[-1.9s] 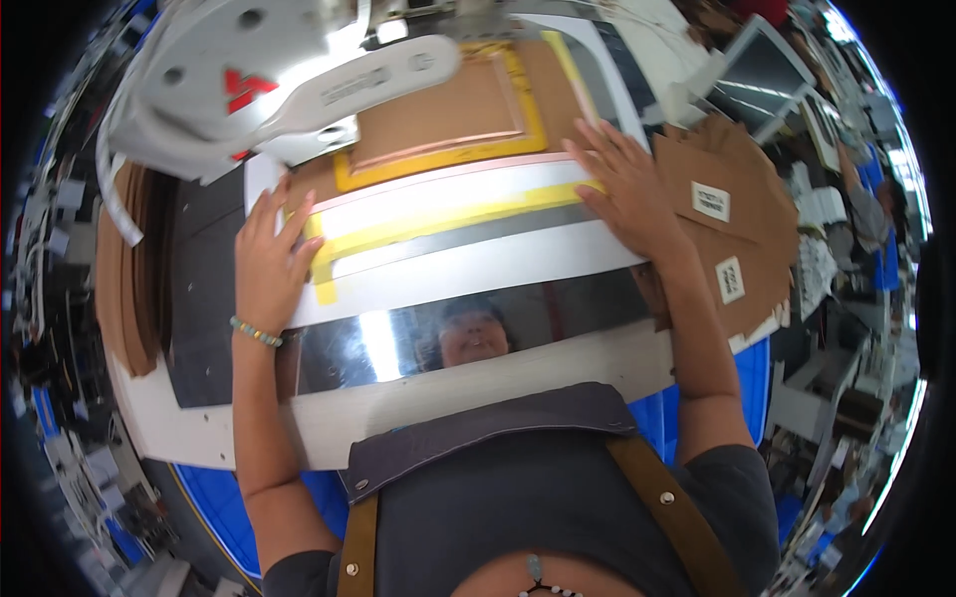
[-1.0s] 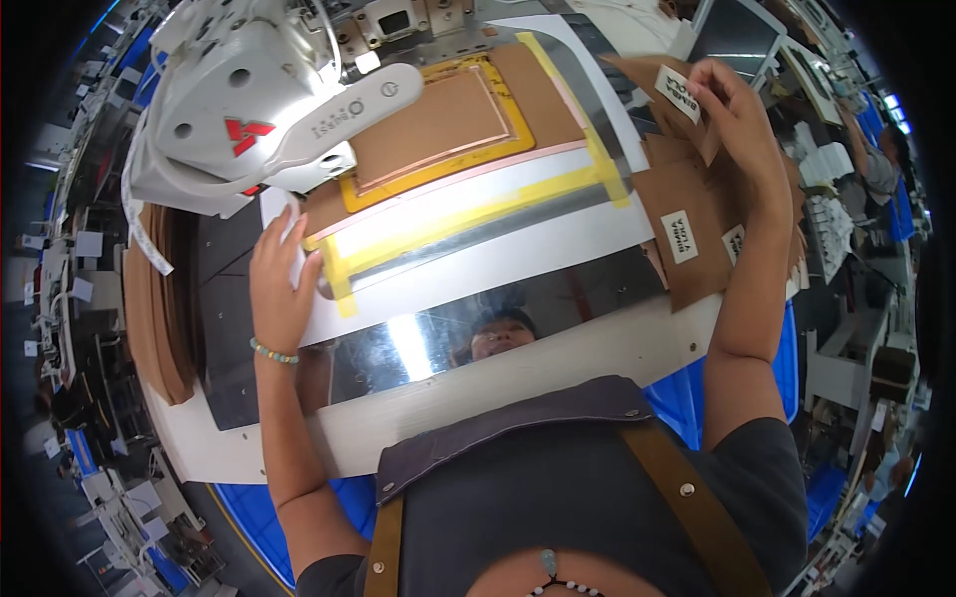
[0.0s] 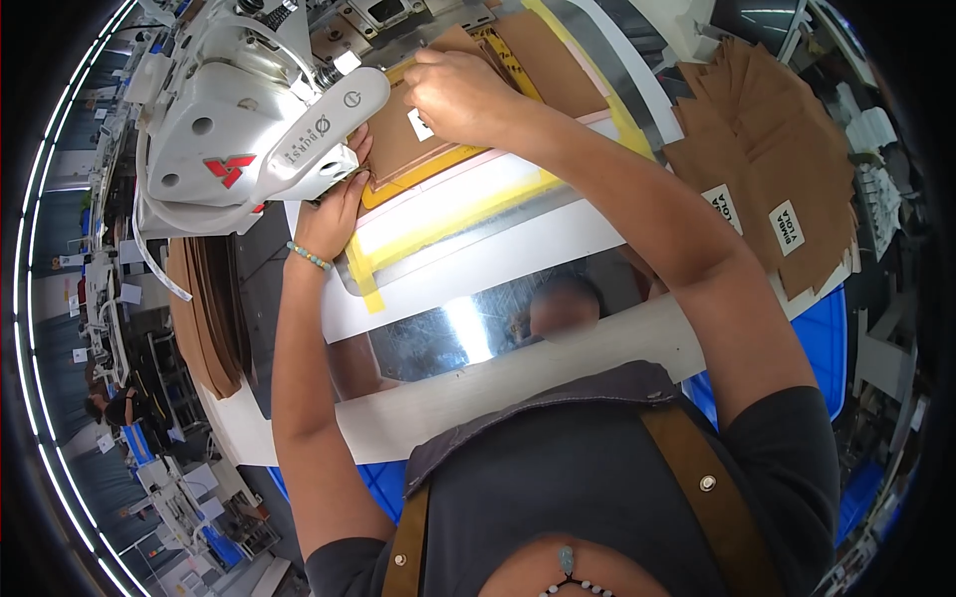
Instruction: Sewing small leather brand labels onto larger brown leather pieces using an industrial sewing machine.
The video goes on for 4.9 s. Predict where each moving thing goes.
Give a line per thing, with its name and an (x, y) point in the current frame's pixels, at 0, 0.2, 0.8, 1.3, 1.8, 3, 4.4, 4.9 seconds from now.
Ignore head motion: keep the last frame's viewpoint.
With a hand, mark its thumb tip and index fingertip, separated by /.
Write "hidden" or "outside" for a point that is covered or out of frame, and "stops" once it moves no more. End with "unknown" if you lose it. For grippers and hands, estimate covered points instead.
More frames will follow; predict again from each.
small brown pocket piece with white label: (414, 122) (413, 121) (447, 99) (447, 92) (451, 90) (443, 116) (463, 175) (466, 175)
large brown leather panel: (441, 131) (441, 131) (441, 131) (441, 131) (441, 131) (447, 136) (449, 194) (450, 198)
left hand: (360, 173)/(371, 141) (359, 173)/(371, 139) (357, 163)/(359, 140) (357, 164)/(355, 149) (356, 170)/(354, 149) (343, 169)/(340, 156) (429, 222)/(429, 182) (436, 219)/(434, 176)
right hand: (429, 107)/(423, 107) (426, 107)/(416, 107) (409, 154)/(389, 156) (417, 149)/(386, 175) (410, 152)/(386, 174) (401, 146)/(383, 148) (554, 144)/(516, 124) (550, 143)/(514, 121)

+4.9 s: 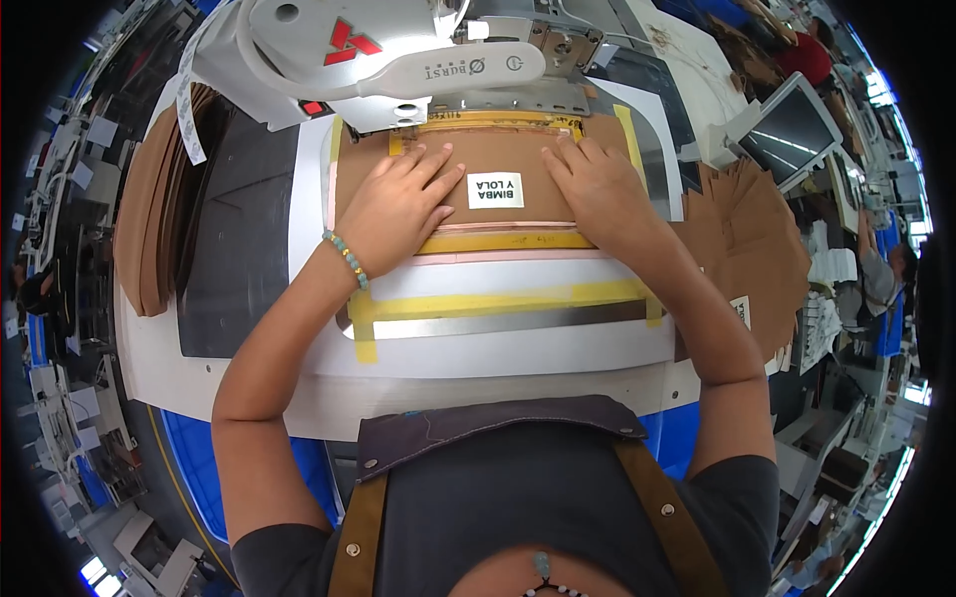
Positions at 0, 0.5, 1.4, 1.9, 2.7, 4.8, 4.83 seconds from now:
small brown pocket piece with white label: (493, 179) (483, 177) (406, 176) (364, 175) (350, 177) (358, 149) (359, 148)
large brown leather panel: (490, 191) (478, 189) (407, 190) (366, 190) (350, 191) (352, 164) (352, 163)
left hand: (444, 209)/(460, 168) (447, 204)/(453, 164) (441, 200)/(456, 168) (419, 193)/(434, 160) (385, 260)/(407, 216) (348, 182)/(365, 166) (348, 181)/(366, 164)
right hand: (573, 183)/(551, 152) (566, 179)/(542, 148) (491, 178)/(479, 156) (456, 188)/(445, 158) (447, 244)/(417, 221) (488, 186)/(486, 182) (486, 187)/(485, 182)

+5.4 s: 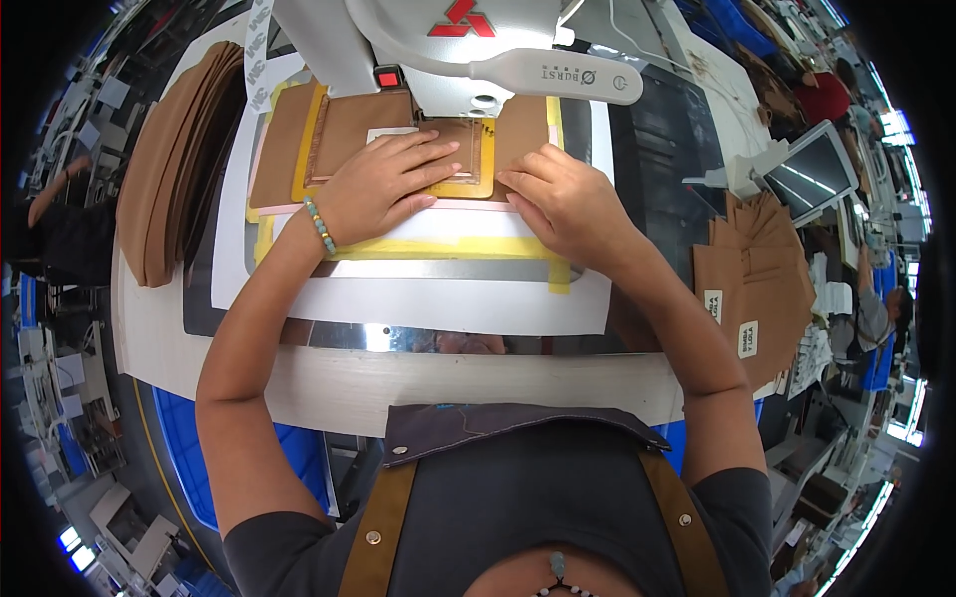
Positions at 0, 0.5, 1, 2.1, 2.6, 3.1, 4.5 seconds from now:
small brown pocket piece with white label: (396, 131) (395, 130) (393, 130) (391, 128) (386, 119) (423, 115) (543, 116)
large brown leather panel: (396, 146) (397, 146) (396, 147) (403, 143) (404, 124) (418, 119) (521, 125)
left hand: (426, 196)/(455, 164) (438, 187)/(460, 162) (437, 179)/(456, 166) (433, 200)/(453, 168) (430, 178)/(447, 147) (392, 135)/(401, 126) (408, 111)/(399, 109)
right hand: (516, 199)/(508, 187) (485, 199)/(469, 183) (495, 193)/(475, 171) (561, 157)/(550, 143) (559, 157)/(551, 146) (560, 159)/(547, 149) (502, 201)/(499, 198)

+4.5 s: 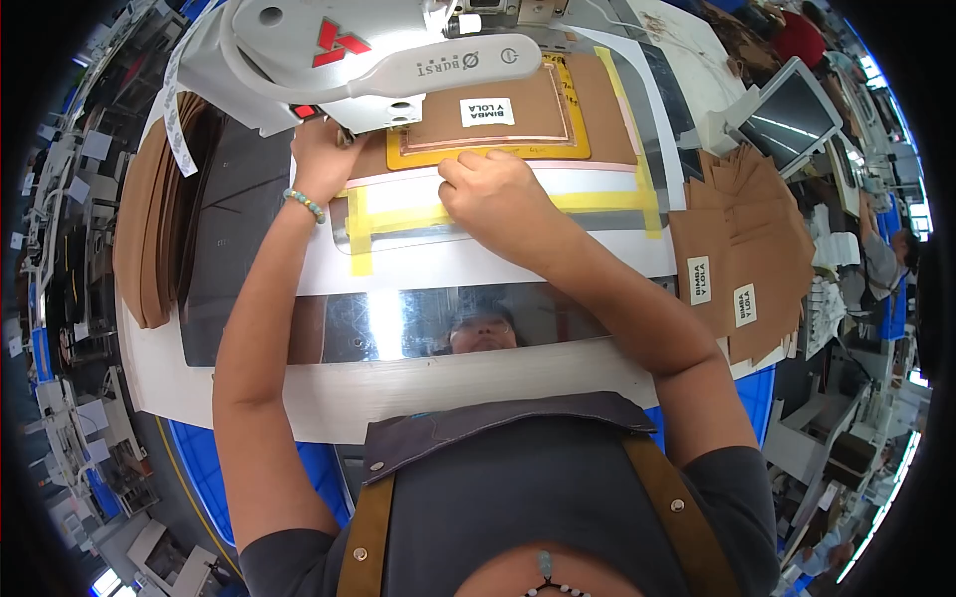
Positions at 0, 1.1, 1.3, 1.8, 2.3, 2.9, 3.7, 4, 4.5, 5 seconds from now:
small brown pocket piece with white label: (487, 107) (229, 452) (270, 466) hidden hidden hidden hidden hidden hidden hidden
large brown leather panel: (478, 119) (223, 408) (264, 446) hidden hidden hidden hidden hidden hidden hidden
white paper strip: hidden (453, 166) (461, 169) (543, 150) (526, 170) hidden hidden hidden hidden hidden
left hand: (364, 126)/(356, 126) (238, 495)/(217, 488) (280, 492)/(265, 489) (251, 260)/(247, 229) (427, 211)/(399, 164) (416, 206)/(393, 162) (419, 206)/(393, 162) (342, 208)/(322, 148) (150, 204)/(138, 196) (167, 185)/(161, 185)
right hand: (460, 199)/(457, 196) (479, 167)/(467, 164) (486, 156)/(478, 155) (514, 108)/(502, 114) (463, 133)/(445, 139) (557, 127)/(552, 128) (564, 126)/(557, 138) (695, 83)/(703, 61) (635, 102)/(639, 87) (577, 129)/(575, 125)

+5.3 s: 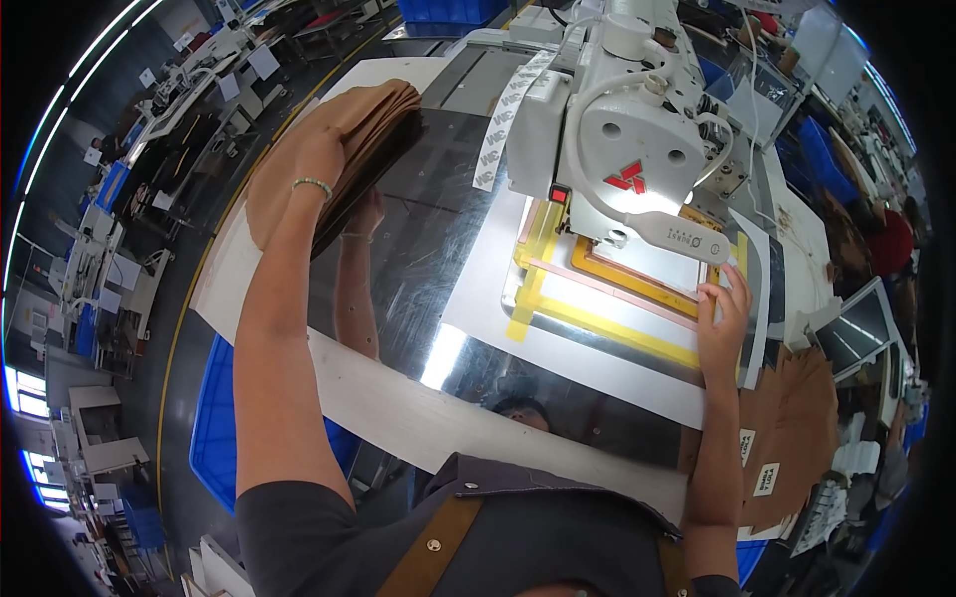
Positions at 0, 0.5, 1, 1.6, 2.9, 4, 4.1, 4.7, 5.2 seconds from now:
large brown leather panel: (317, 157) (373, 164) (424, 227) (562, 243) (654, 254) (662, 267) stops
left hand: (333, 140)/(331, 133) (385, 208)/(402, 195) (367, 297)/(377, 283) (424, 247)/(435, 233) (501, 271)/(527, 242) (506, 279)/(519, 244) (503, 274)/(516, 238) stops
right hand: (707, 297)/(704, 293) (653, 314)/(649, 302) (522, 281)/(518, 275) (652, 324)/(653, 322) (708, 357)/(724, 330) (754, 369)/(773, 344) (784, 395)/(798, 379) (737, 440)/(743, 445) (749, 439)/(754, 445)

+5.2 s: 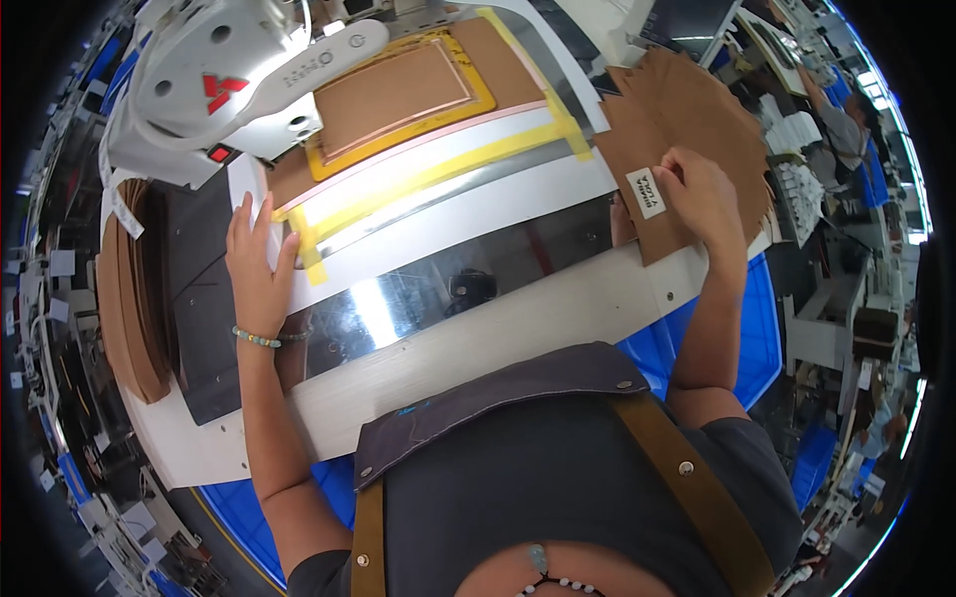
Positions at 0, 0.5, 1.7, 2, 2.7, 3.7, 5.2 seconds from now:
large brown leather panel: (391, 101) (391, 101) (391, 101) (391, 101) (391, 101) (397, 114) (404, 162)
small brown pocket piece with white label: (648, 188) (587, 99) (363, 111) (390, 94) (390, 88) (385, 110) (405, 157)
left hand: (288, 236)/(269, 198) (260, 226)/(251, 190) (300, 144)/(308, 119) (301, 145)/(304, 125) (293, 158)/(297, 134) (286, 154)/(290, 135) (378, 203)/(387, 159)
right hand: (654, 175)/(664, 177) (599, 107)/(600, 99) (376, 104)/(358, 105) (356, 139)/(334, 148) (364, 134)/(332, 155) (350, 129)/(334, 132) (497, 133)/(466, 118)

